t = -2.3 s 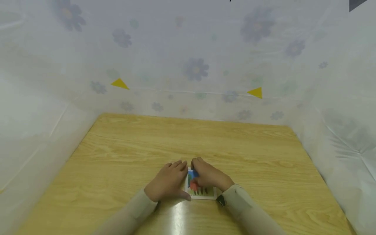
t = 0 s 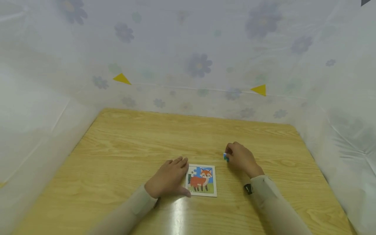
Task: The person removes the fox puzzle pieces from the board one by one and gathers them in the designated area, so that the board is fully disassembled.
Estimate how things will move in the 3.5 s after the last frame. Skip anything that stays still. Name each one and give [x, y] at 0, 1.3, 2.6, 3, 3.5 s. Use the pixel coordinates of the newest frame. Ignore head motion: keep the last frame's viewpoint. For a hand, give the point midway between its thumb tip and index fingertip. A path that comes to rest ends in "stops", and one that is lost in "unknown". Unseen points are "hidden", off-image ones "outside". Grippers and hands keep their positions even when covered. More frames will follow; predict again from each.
left hand: [192, 180] [192, 180] [192, 180] [195, 186] [204, 196]
right hand: [227, 155] [202, 173] [202, 171] [202, 173] [204, 167]

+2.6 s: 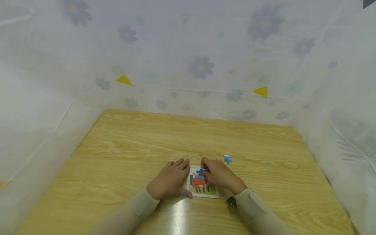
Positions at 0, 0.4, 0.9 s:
left hand: [193, 181] [197, 187] [205, 197]

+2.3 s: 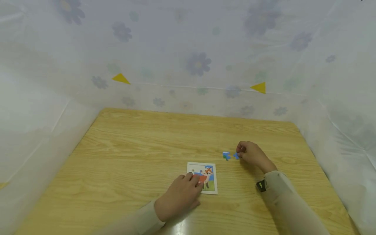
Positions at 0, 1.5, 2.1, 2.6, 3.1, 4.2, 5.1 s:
fox face corner puzzle piece: [209, 170] [209, 169] [209, 168] [209, 168] [212, 167] [250, 155] hidden
left hand: [201, 193] [199, 186] [202, 183] [202, 182] [201, 183] [200, 185] [194, 174]
right hand: [239, 154] [211, 172] [211, 171] [210, 172] [213, 168] [252, 154] [239, 152]

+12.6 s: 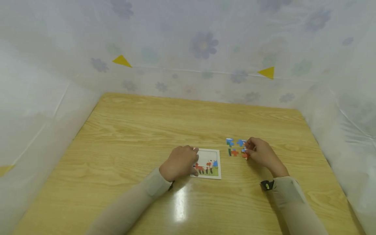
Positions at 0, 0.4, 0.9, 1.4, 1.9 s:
left hand: [195, 173] [196, 172] [201, 169] [214, 198] [219, 207]
right hand: [247, 150] [247, 150] [230, 156] [216, 163] [217, 166]

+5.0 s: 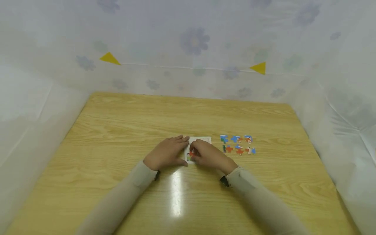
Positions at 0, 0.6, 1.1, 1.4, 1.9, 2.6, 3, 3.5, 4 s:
green and orange corner puzzle piece: [191, 156] [191, 156] [208, 155] [230, 159] [229, 158] hidden hidden hidden hidden
right hand: [193, 156] [192, 154] [210, 151] [231, 155] [230, 157] [226, 158] [203, 157] stops

